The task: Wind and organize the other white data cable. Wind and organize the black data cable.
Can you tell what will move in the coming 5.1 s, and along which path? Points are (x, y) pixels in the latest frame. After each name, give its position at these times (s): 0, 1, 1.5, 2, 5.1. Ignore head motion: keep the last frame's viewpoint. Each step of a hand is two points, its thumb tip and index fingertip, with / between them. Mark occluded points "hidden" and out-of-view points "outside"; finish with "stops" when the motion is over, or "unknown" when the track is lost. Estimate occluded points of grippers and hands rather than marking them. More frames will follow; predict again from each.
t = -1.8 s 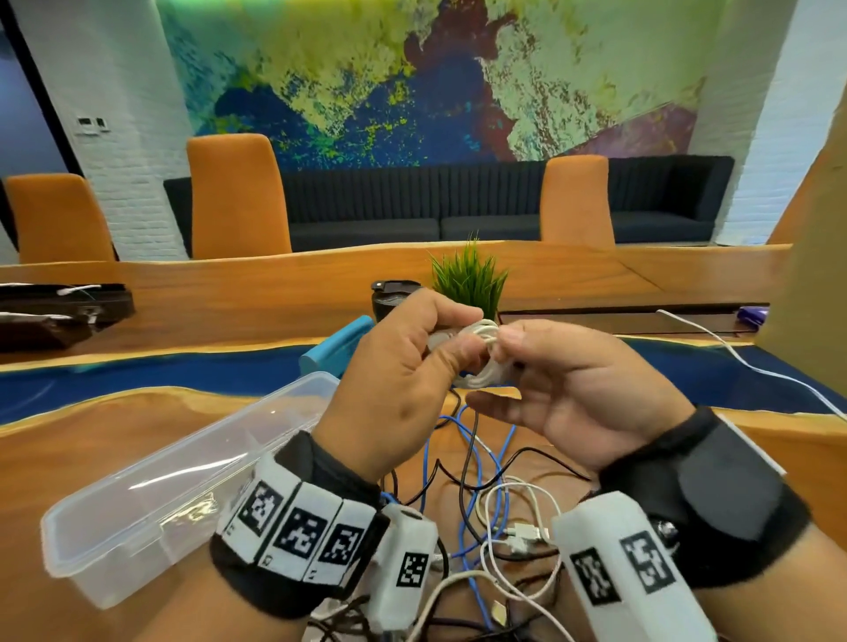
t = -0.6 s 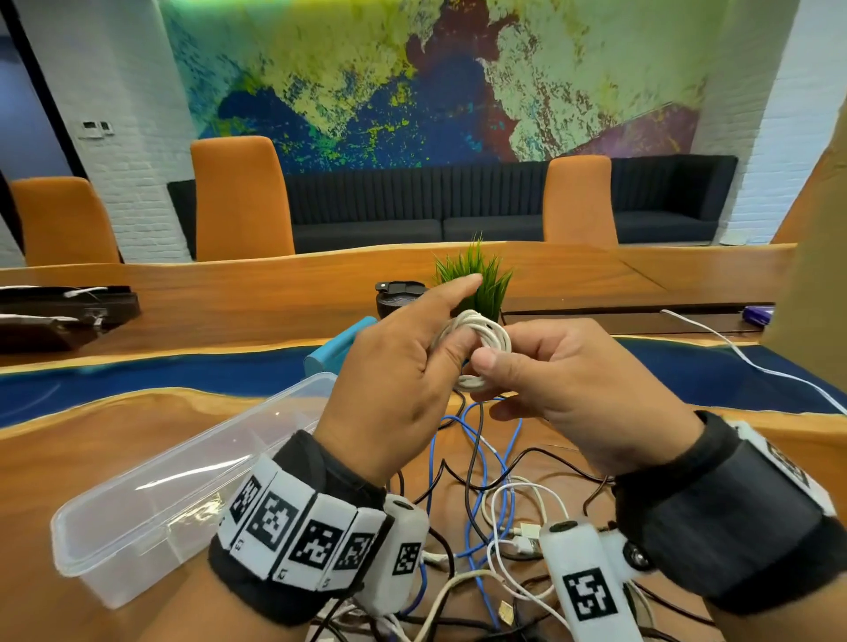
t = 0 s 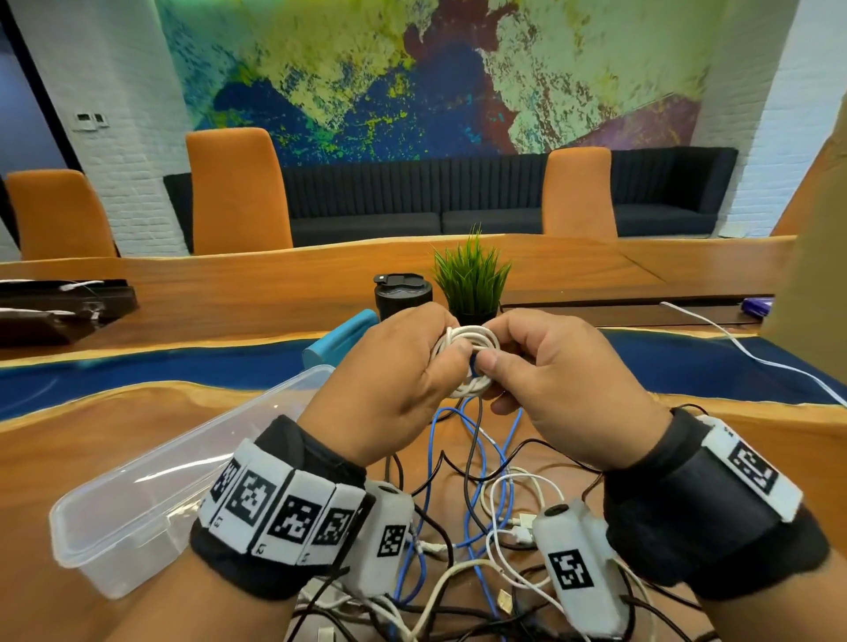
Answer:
white data cable: (467, 357) (508, 356) (707, 366) (710, 506) (674, 513)
left hand: (470, 341)/(459, 357) (481, 315)/(495, 333) unknown
right hand: (478, 351)/(463, 348) (510, 319)/(490, 317) (700, 308)/(697, 323) (706, 466)/(701, 465) unknown

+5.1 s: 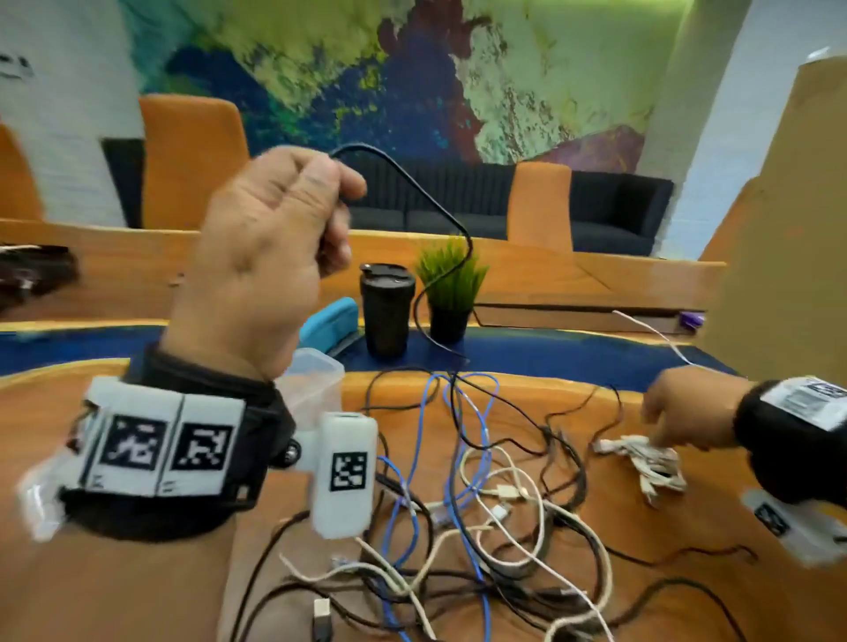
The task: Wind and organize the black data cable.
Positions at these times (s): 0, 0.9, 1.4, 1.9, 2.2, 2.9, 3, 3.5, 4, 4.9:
black data cable: hidden (467, 202) (417, 183) (386, 233) (411, 275) (381, 237) (370, 240) (396, 259) (378, 259) (391, 266)

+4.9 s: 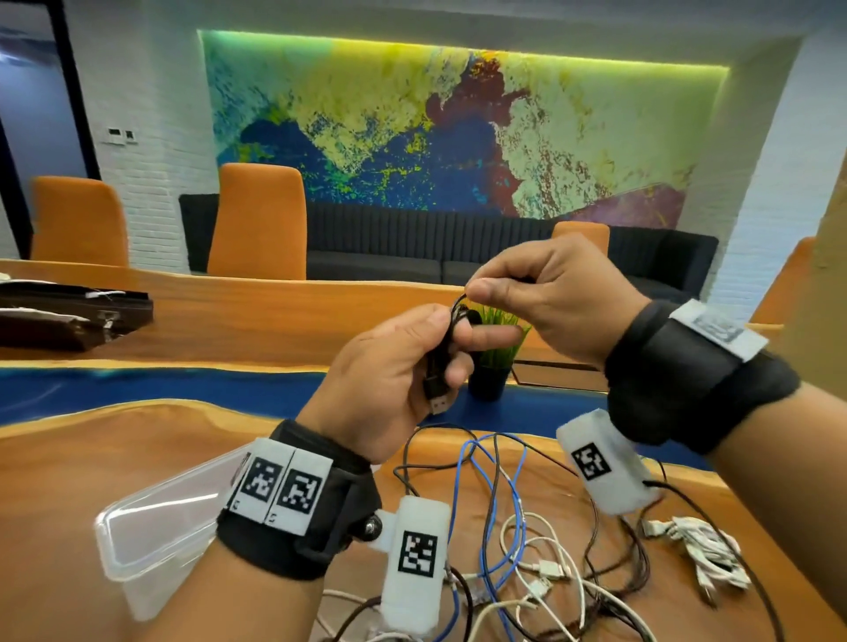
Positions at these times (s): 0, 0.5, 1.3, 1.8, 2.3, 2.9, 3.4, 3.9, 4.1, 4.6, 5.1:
black data cable: (453, 342) (443, 338) (485, 355) (474, 358) (512, 396) (532, 394) (490, 376) (497, 386) (502, 402) (515, 389) (523, 419)
left hand: (447, 311)/(462, 336) (418, 298)/(437, 322) (464, 339)/(461, 338) (453, 337)/(451, 335) (491, 370)/(491, 367) (522, 389)/(529, 359) (473, 359)/(492, 345) (482, 372)/(497, 348) (488, 383)/(503, 362) (507, 369)/(518, 347) (521, 394)/(518, 396)
right hand: (471, 285)/(469, 296) (499, 308)/(474, 307) (492, 319)/(481, 347) (529, 356)/(514, 355) (535, 377)/(510, 353) (546, 359)/(525, 362) (579, 361)/(560, 358) (551, 397)/(544, 410) (585, 351)/(573, 358) (534, 380)/(526, 352) (535, 387)/(512, 375)

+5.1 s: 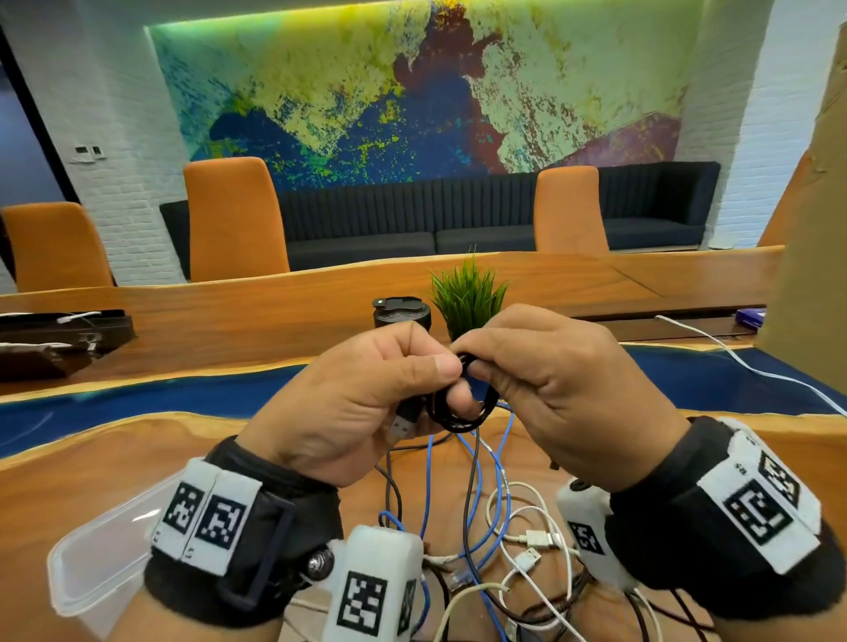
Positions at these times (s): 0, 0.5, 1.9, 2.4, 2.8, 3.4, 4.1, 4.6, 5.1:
black data cable: (462, 394) (460, 349) (464, 353) (455, 356) (429, 353) (414, 309) (461, 336) (471, 337) (459, 332)
left hand: (456, 367)/(450, 370) (443, 341)/(437, 348) (434, 325)/(431, 330) (428, 353)/(423, 354) (402, 348)/(414, 350) (382, 312)/(397, 306) (430, 333)/(447, 325) (437, 315)/(448, 310) (438, 311)/(457, 315)
right hand: (474, 355)/(449, 346) (468, 363)/(461, 355) (509, 311)/(492, 322) (461, 390)/(449, 373) (461, 392)/(443, 358) (523, 350)/(517, 356) (526, 312)/(506, 313) (460, 385)/(447, 372) (496, 356)/(491, 371)

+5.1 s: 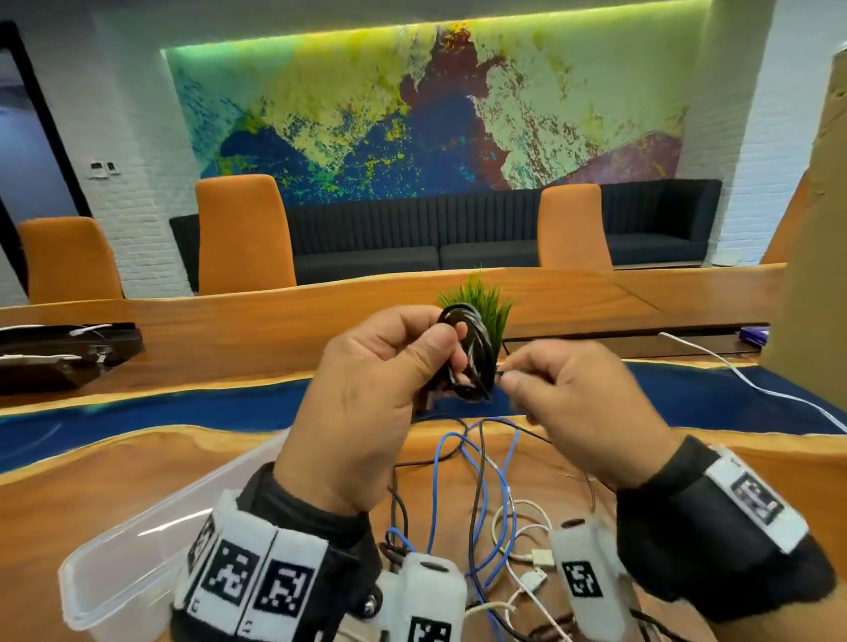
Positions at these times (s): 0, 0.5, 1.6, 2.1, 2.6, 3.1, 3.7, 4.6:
black data cable: (467, 352) (472, 354) (488, 399) (477, 408) (476, 398) (465, 364) (482, 425) (468, 389)
left hand: (448, 332)/(466, 336) (443, 334)/(458, 335) (476, 389)/(483, 391) (475, 402)/(480, 386) (459, 373)/(482, 355) (453, 358)/(461, 352) (490, 400)/(492, 389) (450, 353)/(456, 357)
right hand: (503, 374)/(498, 390) (521, 336)/(508, 341) (503, 344)/(497, 384) (493, 358)/(497, 396) (488, 401)/(482, 412) (469, 384)/(456, 375) (472, 377)/(488, 402) (490, 363)/(465, 367)

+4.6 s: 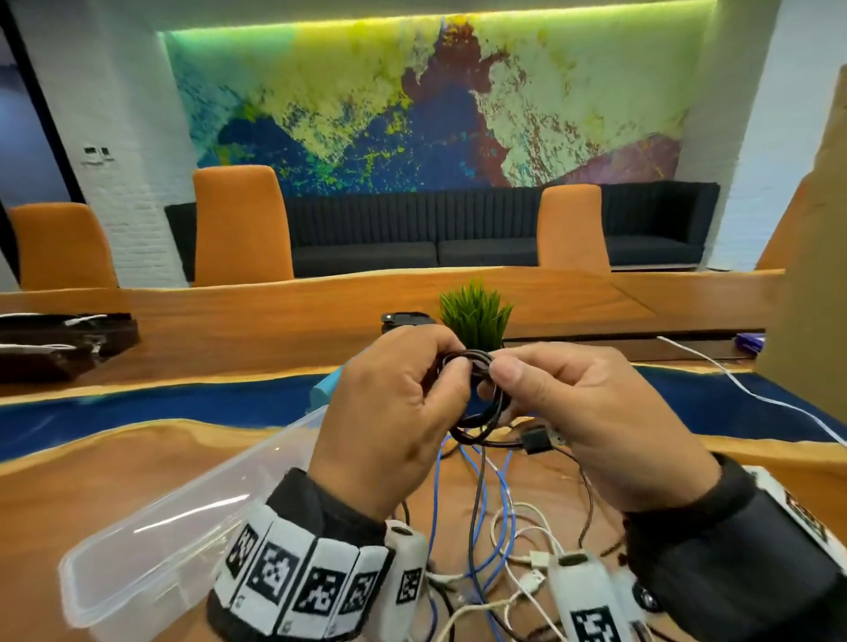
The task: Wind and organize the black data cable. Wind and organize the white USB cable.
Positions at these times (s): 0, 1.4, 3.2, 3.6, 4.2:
black data cable: (476, 396) (490, 399) hidden (633, 487) (633, 487)
left hand: (459, 359)/(464, 362) (481, 384)/(490, 375) unknown
right hand: (500, 371)/(474, 373) (504, 384)/(498, 359) unknown

